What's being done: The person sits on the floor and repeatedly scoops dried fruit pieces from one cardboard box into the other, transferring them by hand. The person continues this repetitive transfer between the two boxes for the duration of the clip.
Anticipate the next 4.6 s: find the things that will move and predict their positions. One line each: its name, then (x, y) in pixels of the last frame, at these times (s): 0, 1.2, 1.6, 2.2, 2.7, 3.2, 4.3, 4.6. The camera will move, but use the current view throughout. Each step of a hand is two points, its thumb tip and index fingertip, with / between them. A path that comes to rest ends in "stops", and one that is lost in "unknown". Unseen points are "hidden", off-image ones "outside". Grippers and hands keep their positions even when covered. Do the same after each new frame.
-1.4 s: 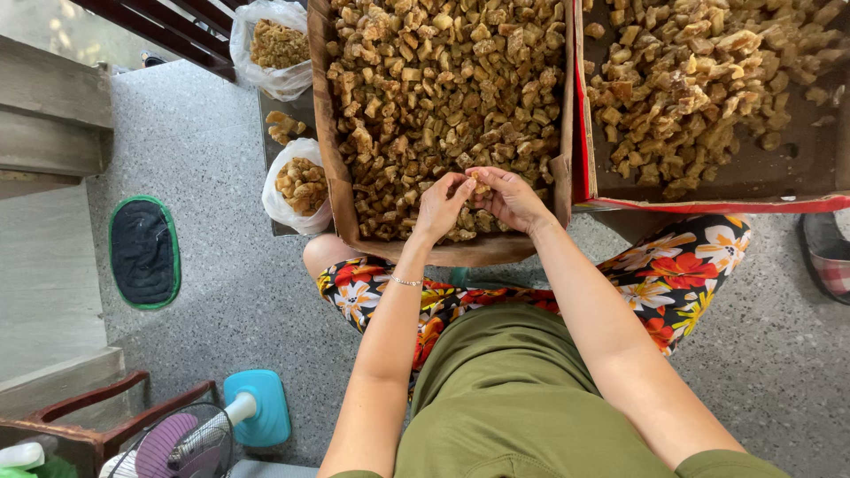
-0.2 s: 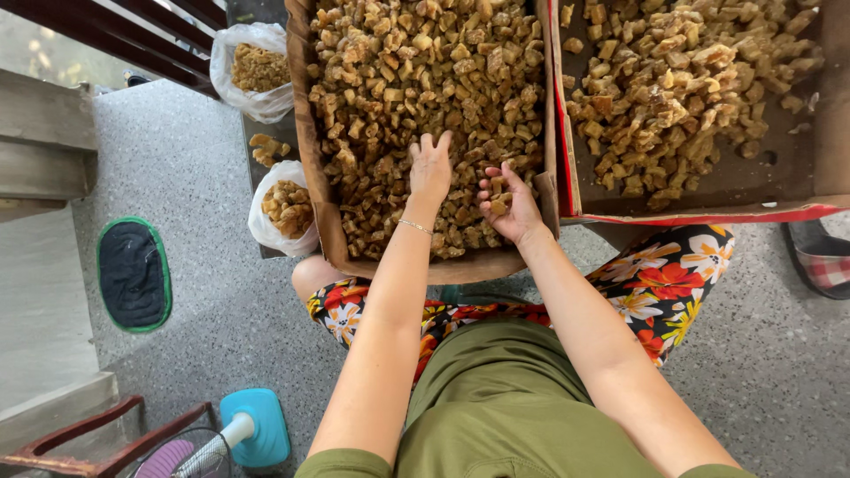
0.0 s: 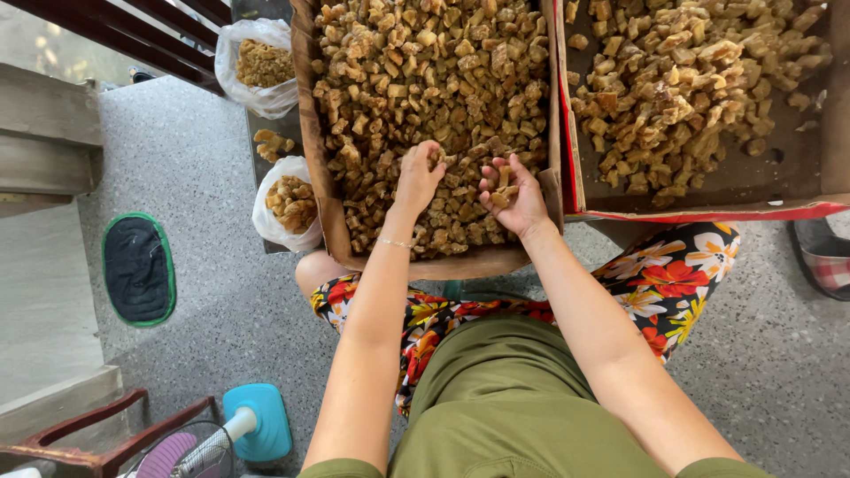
handful of dried fruit pieces: (503, 190) (479, 196) (477, 192) (470, 198) (470, 208) (467, 206) (470, 243) (468, 239)
left hand: (443, 165)/(437, 147) (462, 175)/(455, 197) (451, 196)/(461, 169) (467, 194)/(464, 162) (458, 181)/(456, 166) (457, 180)/(453, 167) (504, 157)/(520, 142) (475, 166)/(475, 147)
right hand: (514, 155)/(498, 162) (492, 159)/(465, 167) (502, 153)/(469, 160) (479, 173)/(464, 180) (466, 184)/(456, 185) (463, 183)/(466, 181) (450, 227)/(450, 236) (455, 223)/(453, 232)

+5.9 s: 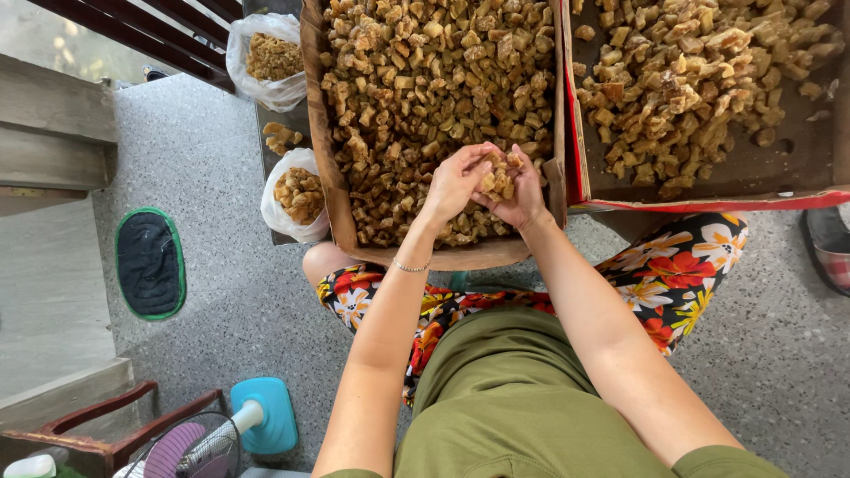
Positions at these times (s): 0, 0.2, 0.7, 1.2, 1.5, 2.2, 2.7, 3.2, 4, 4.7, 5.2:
handful of dried fruit pieces: (499, 177) (495, 177) (510, 169) (479, 191) (479, 197) (500, 173) (505, 174) (685, 56) hidden hidden hidden
left hand: (490, 159)/(494, 142) (477, 155)/(481, 135) (461, 198)/(457, 178) (457, 169)/(458, 177) (468, 167)/(464, 172) (478, 161)/(479, 155) (457, 188)/(445, 158) (475, 217)/(453, 185) (469, 225)/(453, 183) (480, 185)/(496, 152) (460, 173)/(462, 124)
right hand: (517, 146)/(485, 149) (518, 148)/(489, 146) (529, 143)/(517, 138) (487, 160)/(472, 167) (475, 171)/(468, 172) (521, 148)/(503, 147) (522, 142)/(503, 144) (710, 16)/(693, 19) (512, 131)/(505, 131) (518, 146)/(480, 147) (531, 139)/(489, 140)

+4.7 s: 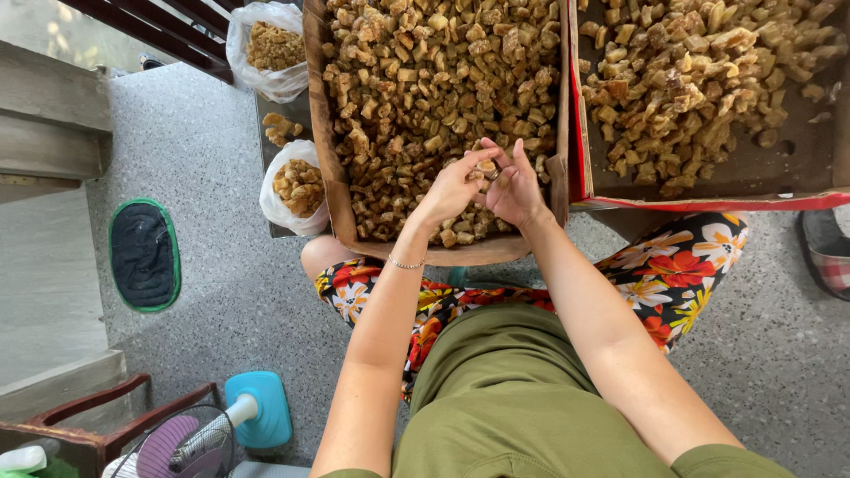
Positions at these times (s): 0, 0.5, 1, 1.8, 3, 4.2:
handful of dried fruit pieces: (486, 170) (498, 164) (528, 156) (521, 159) (518, 154) (509, 165)
left hand: (483, 181)/(499, 148) (463, 168)/(466, 120) (494, 187)/(486, 151) (474, 189)/(470, 172) (486, 207)/(480, 169) (486, 168)/(504, 142)
right hand: (522, 142)/(483, 143) (535, 136)/(492, 136) (558, 132)/(531, 124) (557, 133)/(522, 127) (553, 128)/(524, 122) (535, 136)/(503, 132)

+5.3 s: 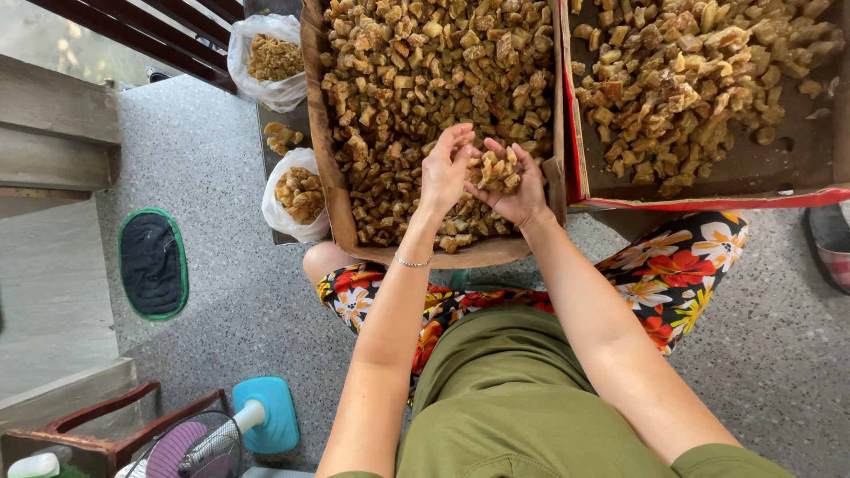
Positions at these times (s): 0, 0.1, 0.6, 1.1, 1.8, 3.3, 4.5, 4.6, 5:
handful of dried fruit pieces: (497, 171) (499, 170) (500, 169) (648, 64) hidden hidden hidden hidden hidden
left hand: (469, 146)/(470, 122) (467, 148)/(462, 123) (474, 169)/(473, 143) (475, 228)/(460, 188) (447, 179)/(412, 147) (434, 159)/(448, 154) (471, 185)/(470, 164) (475, 184)/(472, 162) (474, 177)/(473, 160)
right hand: (516, 145)/(488, 141) (519, 143)/(494, 140) (516, 145)/(500, 140) (686, 40)/(659, 44) (523, 118)/(516, 119) (517, 145)/(480, 150) (488, 165)/(468, 166) (479, 169)/(467, 168) (487, 165)/(472, 168)

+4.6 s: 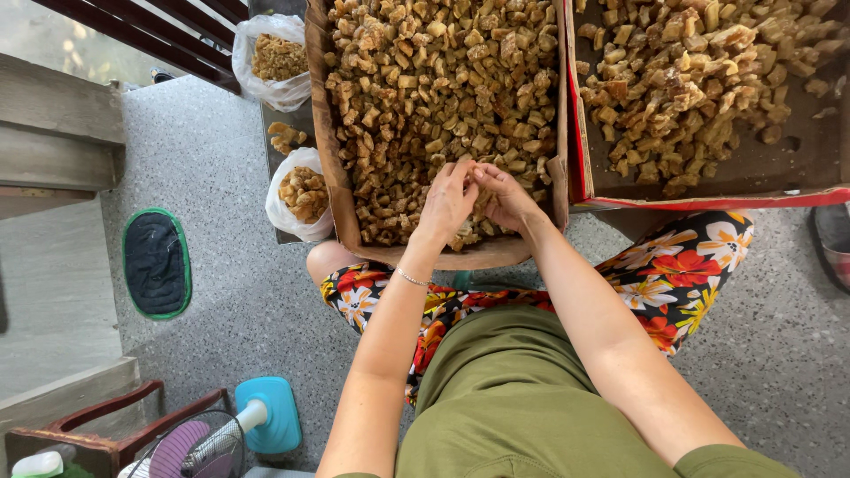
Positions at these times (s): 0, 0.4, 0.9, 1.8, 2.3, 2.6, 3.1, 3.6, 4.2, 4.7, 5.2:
handful of dried fruit pieces: (479, 197) (482, 193) (491, 175) (487, 170) (496, 172) (496, 171) (549, 122) hidden hidden hidden hidden
left hand: (474, 183)/(472, 162) (473, 176)/(472, 160) (461, 170)/(461, 147) (459, 163)/(468, 155) (450, 176)/(447, 164) (456, 223)/(430, 186) (469, 234)/(451, 213) (463, 247)/(459, 216) (481, 179)/(480, 153) (467, 151)/(479, 156) (462, 169)/(461, 149)
right hand: (478, 168)/(466, 167) (487, 164)/(472, 167) (510, 152)/(483, 148) (506, 152)/(485, 144) (516, 150)/(492, 143) (510, 152)/(489, 144) (573, 97)/(549, 98) outside (508, 149)/(476, 153) (520, 145)/(473, 153) (499, 158)/(475, 158)

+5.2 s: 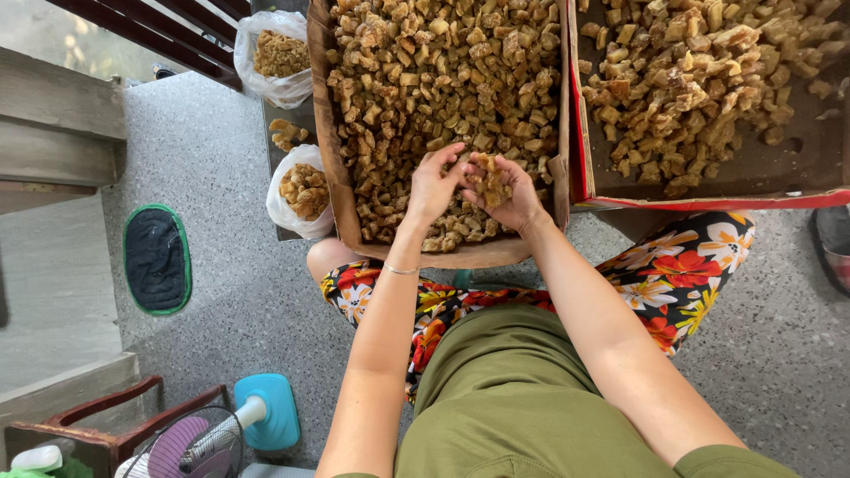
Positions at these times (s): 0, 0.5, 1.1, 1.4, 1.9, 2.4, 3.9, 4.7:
handful of dried fruit pieces: (487, 181) (488, 188) (498, 180) (494, 181) (493, 183) (530, 152) hidden hidden
handful of dried fruit pieces: hidden hidden hidden hidden hidden hidden (463, 190) (476, 177)
left hand: (462, 167)/(462, 147) (472, 170)/(471, 163) (472, 175)/(476, 144) (474, 167)/(476, 139) (461, 156)/(462, 138) (454, 198)/(443, 171) (466, 196)/(471, 182) (436, 153)/(458, 151)
right hand: (499, 156)/(476, 156) (496, 159)/(482, 161) (525, 145)/(486, 146) (524, 145)/(479, 151) (520, 146)/(477, 152) (560, 115)/(526, 133) (523, 143)/(511, 143) (525, 145)/(489, 150)

